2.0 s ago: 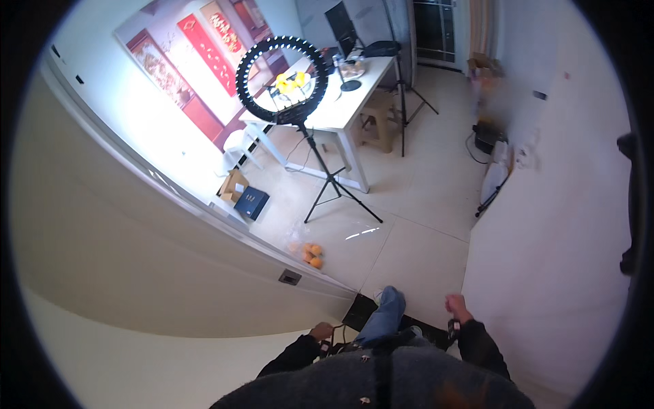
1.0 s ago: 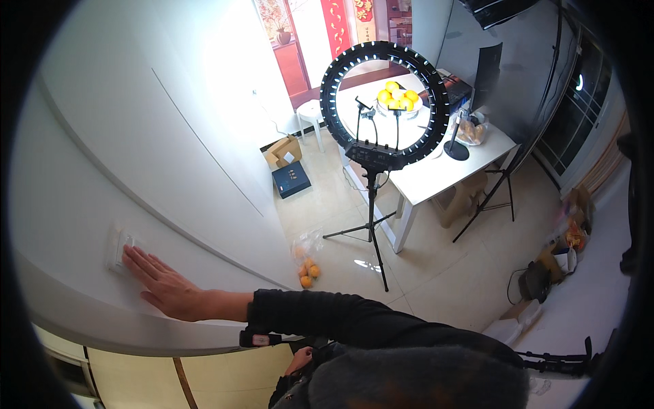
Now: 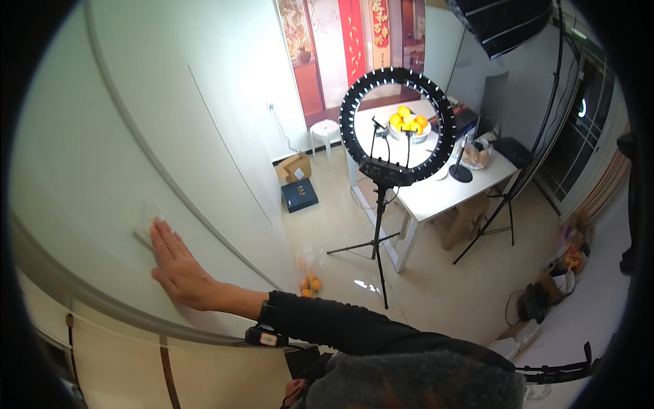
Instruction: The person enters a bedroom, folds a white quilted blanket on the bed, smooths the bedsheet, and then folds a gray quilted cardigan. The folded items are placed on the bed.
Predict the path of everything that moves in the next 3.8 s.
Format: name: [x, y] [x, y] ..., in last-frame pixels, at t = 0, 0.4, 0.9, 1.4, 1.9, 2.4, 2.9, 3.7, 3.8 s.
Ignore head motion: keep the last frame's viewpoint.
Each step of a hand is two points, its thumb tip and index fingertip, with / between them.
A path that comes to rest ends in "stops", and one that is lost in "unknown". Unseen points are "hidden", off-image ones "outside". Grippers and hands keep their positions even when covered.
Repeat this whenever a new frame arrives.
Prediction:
left hand: [306, 380]/[307, 381] [277, 372]/[279, 375] outside outside outside unknown
right hand: [157, 271]/[155, 226] [190, 245]/[186, 210] [147, 387]/[123, 357] [102, 397]/[96, 392] unknown

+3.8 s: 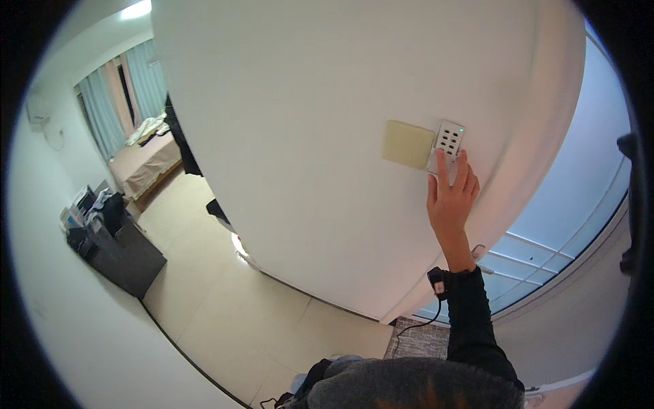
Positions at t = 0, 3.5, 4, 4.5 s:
right hand: [434, 176]/[442, 152] [162, 104]/[161, 104] [172, 97]/[172, 97] [181, 89]/[181, 90]

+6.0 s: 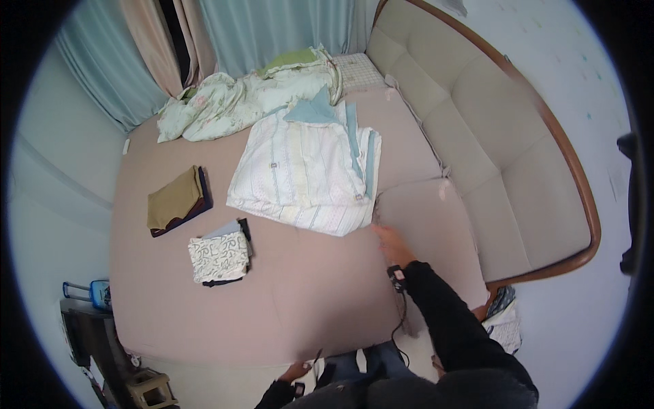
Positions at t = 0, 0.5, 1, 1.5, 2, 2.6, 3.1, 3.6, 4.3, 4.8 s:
white striped quilted blanket with blue backing: [305, 169] [304, 166] [340, 239] [363, 259] [363, 266] [334, 269] [340, 274] [349, 277] [352, 287] [350, 278]
left hand: [310, 366]/[306, 365] [314, 360]/[314, 358] [387, 314]/[381, 272] [396, 286]/[382, 256] [192, 268]/[185, 250] [252, 373]/[253, 364] [275, 362]/[279, 362] [296, 342]/[284, 321] [310, 375]/[311, 370] [323, 369]/[327, 365]
right hand: [371, 242]/[375, 225] [342, 193]/[342, 194] [393, 301]/[386, 291] [410, 332]/[399, 317] [496, 279]/[490, 253] [490, 225]/[487, 214] [402, 226]/[390, 207] [466, 315]/[454, 314] [482, 275]/[479, 274] [474, 275]/[465, 276]

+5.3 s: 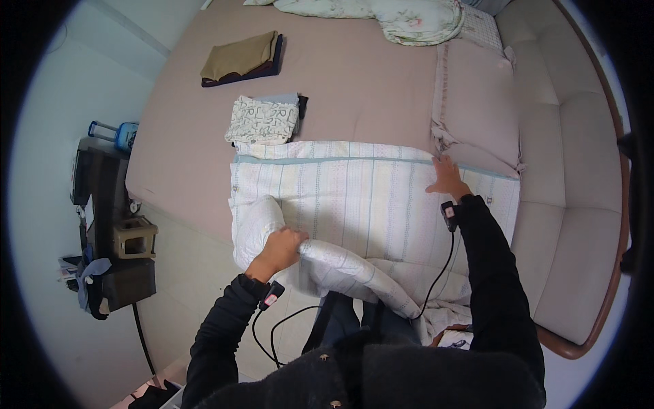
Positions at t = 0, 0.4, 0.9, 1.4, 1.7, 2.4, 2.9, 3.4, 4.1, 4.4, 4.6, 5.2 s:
white striped quilted blanket with blue backing: [368, 220] [361, 223] [362, 237] [350, 263] [351, 305] [328, 372] [309, 372] [314, 379] [313, 389] [314, 386] [310, 396] outside
left hand: [292, 252]/[305, 240] [306, 267]/[314, 241] [294, 273]/[300, 266] [260, 341]/[270, 332] [250, 363]/[268, 356] [237, 400]/[241, 393] [221, 382]/[223, 380] [218, 368]/[220, 367] [216, 384]/[213, 378] [210, 376]/[215, 369] [219, 382]/[217, 375] outside
right hand: [431, 192]/[436, 157] [418, 284]/[414, 275] [447, 328]/[444, 317] [478, 349]/[477, 337] [472, 389]/[472, 380] outside outside outside outside outside outside outside

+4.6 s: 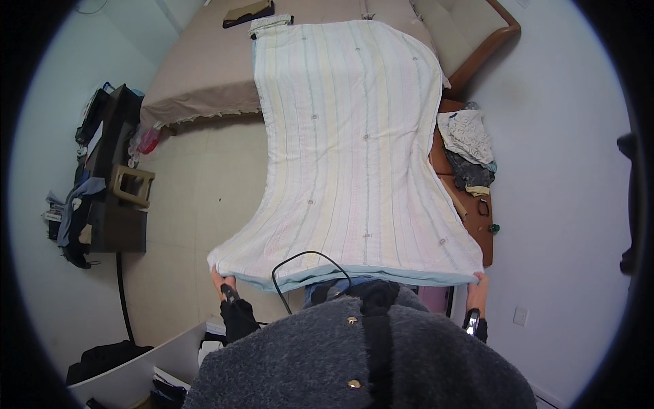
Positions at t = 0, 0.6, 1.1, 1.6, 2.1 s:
white striped quilted blanket with blue backing: [349, 158] [346, 104] [339, 107] [344, 117] [346, 107]
left hand: [224, 263]/[221, 254] [371, 210]/[368, 188] [380, 212]/[372, 187] [412, 255]/[424, 228] [416, 254]/[447, 235]
right hand: [473, 284]/[476, 272] [381, 227]/[372, 209] [375, 245]/[368, 240] [413, 253]/[419, 205] [442, 234]/[443, 205]

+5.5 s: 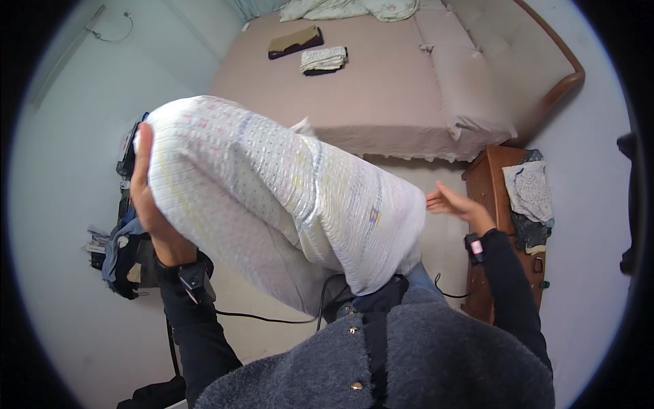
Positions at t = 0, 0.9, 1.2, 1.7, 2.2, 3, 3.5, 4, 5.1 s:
white striped quilted blanket with blue backing: [286, 199] [216, 237] [207, 192] [274, 183] [385, 224] outside outside [438, 60] [443, 75]
left hand: [130, 148]/[175, 118] [104, 254]/[110, 244] [104, 243]/[115, 220] [150, 208]/[159, 196] [115, 266]/[118, 240] outside outside [393, 110]/[394, 113] [399, 129]/[396, 132]
right hand: [436, 179]/[425, 202] [271, 107]/[269, 107] [280, 45]/[283, 44] [422, 91]/[422, 81] [615, 234]/[621, 178] unknown

